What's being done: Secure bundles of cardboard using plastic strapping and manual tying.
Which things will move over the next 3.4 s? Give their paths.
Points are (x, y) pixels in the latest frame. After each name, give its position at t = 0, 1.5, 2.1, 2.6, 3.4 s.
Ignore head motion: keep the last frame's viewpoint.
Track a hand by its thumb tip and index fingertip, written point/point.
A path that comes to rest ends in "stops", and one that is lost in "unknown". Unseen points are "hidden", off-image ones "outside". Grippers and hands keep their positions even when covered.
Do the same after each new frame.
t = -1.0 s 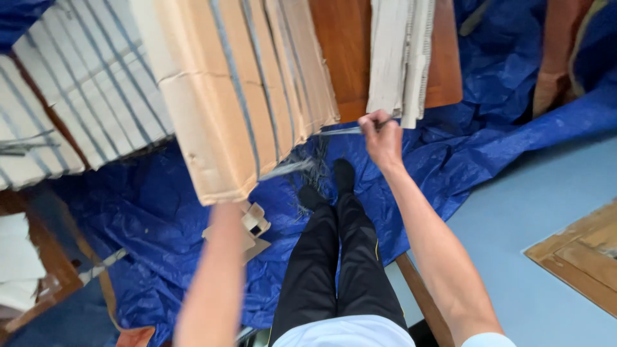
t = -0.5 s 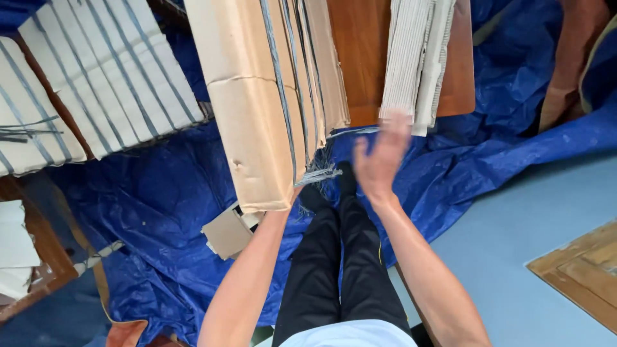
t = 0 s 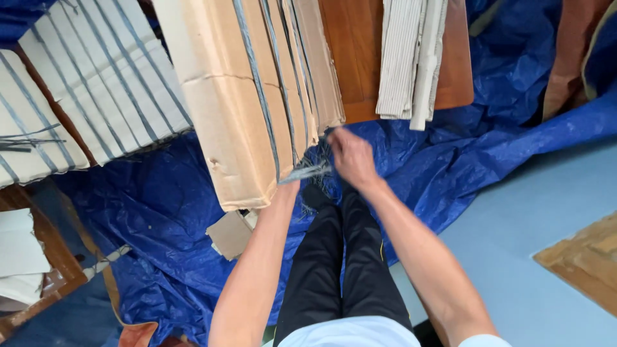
gray plastic strap: (324, 138) (312, 151) (312, 151) (311, 150) (324, 150)
left hand: (297, 161)/(294, 149) (303, 145)/(306, 146) (306, 149)/(306, 151) (301, 158)/(301, 147) (283, 169)/(283, 154)
right hand: (333, 140)/(333, 140) (312, 158)/(308, 159) (314, 149)/(311, 142) (314, 143)/(308, 145) (348, 152)/(341, 157)

